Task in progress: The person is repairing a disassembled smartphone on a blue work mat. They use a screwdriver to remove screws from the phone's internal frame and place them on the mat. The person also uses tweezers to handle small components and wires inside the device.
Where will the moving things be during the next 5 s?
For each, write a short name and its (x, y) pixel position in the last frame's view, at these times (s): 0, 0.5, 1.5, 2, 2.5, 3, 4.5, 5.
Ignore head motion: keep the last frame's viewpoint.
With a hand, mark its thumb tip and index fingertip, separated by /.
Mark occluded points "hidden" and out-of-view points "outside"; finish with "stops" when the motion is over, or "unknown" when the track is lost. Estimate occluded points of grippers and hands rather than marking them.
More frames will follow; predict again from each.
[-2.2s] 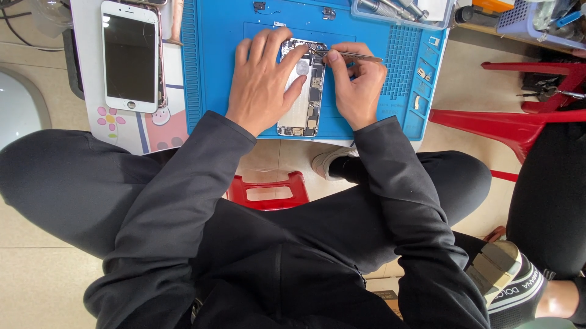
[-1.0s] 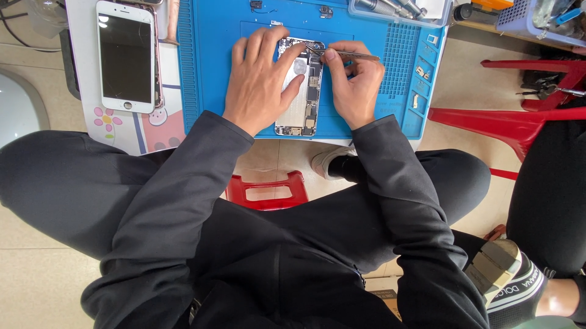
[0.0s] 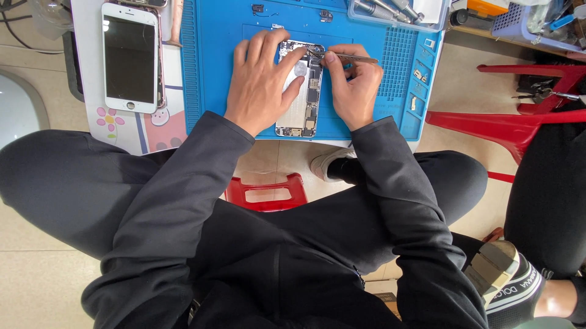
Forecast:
curved metal tweezers: (344, 57) (349, 55) (371, 97) stops
silver precision screwdriver: (403, 8) (403, 8) (403, 8) (407, 0) (413, 21) (368, 44) (335, 31) (327, 36)
right hand: (330, 55)/(326, 64) (332, 52)/(326, 66) (382, 67)/(373, 62) (405, 2)/outside (396, 23)/(407, 13) (353, 47)/(362, 42) (323, 39)/(322, 30) (313, 35)/(320, 33)

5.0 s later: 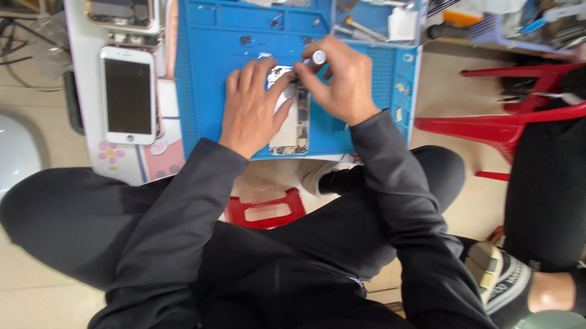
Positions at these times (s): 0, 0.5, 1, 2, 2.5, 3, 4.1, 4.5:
silver precision screwdriver: (311, 62) hidden hidden hidden hidden (322, 68) (327, 76) (328, 79)
right hand: (298, 62)/(305, 59) (296, 50)/(293, 50) (300, 50)/(302, 44) (303, 51)/(299, 46) (298, 49)/(296, 41) (308, 70)/(318, 54) (313, 73)/(314, 69) (314, 77)/(315, 70)

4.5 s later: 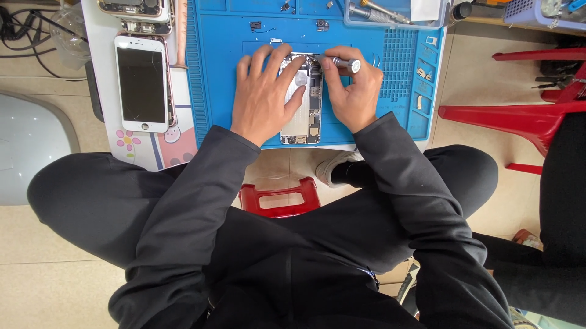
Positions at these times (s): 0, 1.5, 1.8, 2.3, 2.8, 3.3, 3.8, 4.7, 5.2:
opened silver phone chassis: (302, 99) (312, 107) (310, 104) (306, 99) (303, 97) (289, 91) (334, 93) (280, 47) (289, 56)
curved metal tweezers: (380, 101) (380, 101) (380, 101) (380, 101) (380, 101) (380, 101) (380, 101) (366, 86) (361, 66)
silver precision screwdriver: (340, 63) (346, 71) (312, 71) outside (415, 9) (371, 9) stops
left hand: (302, 83)/(301, 59) (310, 104)/(302, 70) (307, 100)/(294, 75) (303, 93)/(296, 60) (300, 91)/(294, 58) (285, 75)/(280, 42) (284, 109)/(279, 107) (272, 68)/(268, 57) (272, 67)/(265, 65)
right hand: (326, 61)/(327, 54) (355, 75)/(350, 67) (318, 83)/(323, 65) outside (414, 0)/outside (305, 119)/(323, 119) (369, 72)/(373, 71) (381, 79)/(366, 78) (353, 70)/(358, 62)

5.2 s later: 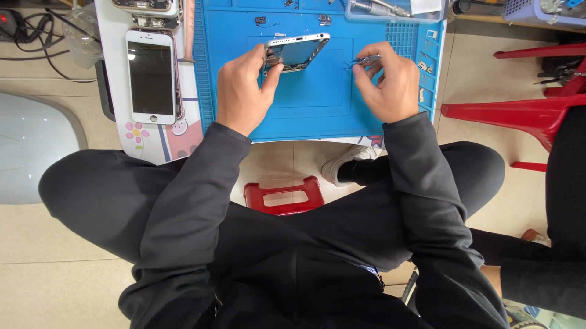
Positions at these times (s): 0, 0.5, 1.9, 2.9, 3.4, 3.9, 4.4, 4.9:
opened silver phone chassis: (295, 53) (296, 54) (299, 83) (316, 63) (329, 84) (329, 83) (312, 66) (284, 47)
curved metal tweezers: (364, 61) (367, 57) (326, 22) (382, 95) (386, 97) (386, 94) (377, 87) (395, 85)
left hand: (278, 64)/(272, 62) (275, 66)/(269, 48) (290, 86)/(296, 93) (317, 82)/(323, 67) (325, 96)/(325, 99) (323, 94)/(321, 100) (310, 78)/(315, 79) (288, 56)/(293, 53)
right hand: (357, 66)/(361, 58) (352, 58)/(352, 56) (315, 21)/(314, 18) (355, 93)/(353, 92) (353, 97)/(349, 97) (355, 96)/(351, 97) (353, 85)/(349, 85) (374, 81)/(375, 74)

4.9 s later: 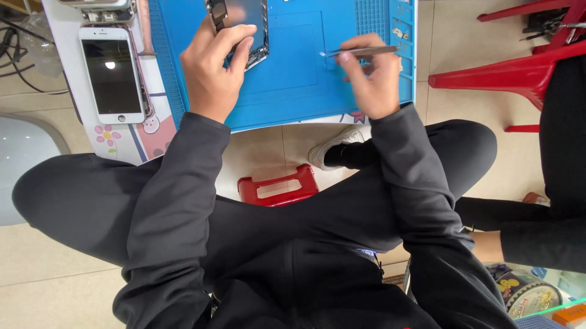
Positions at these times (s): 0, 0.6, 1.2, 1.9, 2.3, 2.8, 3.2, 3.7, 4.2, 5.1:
opened silver phone chassis: (242, 26) (273, 37) (256, 33) (255, 35) (258, 40) (259, 40) (259, 39) (263, 46) (263, 41) (265, 41)
curved metal tweezers: (361, 51) (421, 88) (376, 83) (425, 43) (359, 72) (452, 43) (419, 47) (346, 61) (390, 57) (339, 91)
left hand: (248, 35)/(252, 31) (267, 52)/(289, 58) (253, 53)/(208, 11) (257, 59)/(251, 47) (258, 60)/(257, 56) (253, 57)/(258, 57) (255, 56)/(256, 54) (255, 64)/(260, 58) (258, 65)/(258, 62) (255, 60)/(253, 59)
right hand: (344, 52)/(344, 46) (417, 92)/(411, 80) (355, 81)/(355, 73) (392, 48)/(391, 36) (342, 81)/(340, 80) (450, 47)/(438, 49) (391, 54)/(389, 45) (331, 61)/(327, 60) (356, 62)/(362, 54) (321, 93)/(319, 91)

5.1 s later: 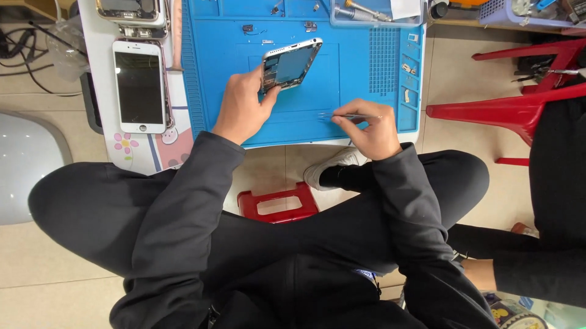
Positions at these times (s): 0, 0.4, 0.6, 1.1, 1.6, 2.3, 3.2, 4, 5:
curved metal tweezers: (353, 116) (351, 121) (350, 123) (347, 125) (352, 121) (314, 93) stops
left hand: (277, 82)/(276, 81) (276, 82)/(269, 90) (276, 83)/(267, 94) (277, 87)/(277, 67) (274, 89)/(280, 65) (270, 90)/(276, 56) (273, 92)/(277, 64) (269, 85)/(266, 90) (272, 90)/(275, 70)
right hand: (335, 116)/(334, 115) (337, 114)/(332, 118) (336, 116)/(331, 120) (333, 122)/(331, 119) (334, 120)/(332, 116) (297, 93)/(293, 97) (297, 92)/(293, 91) stops

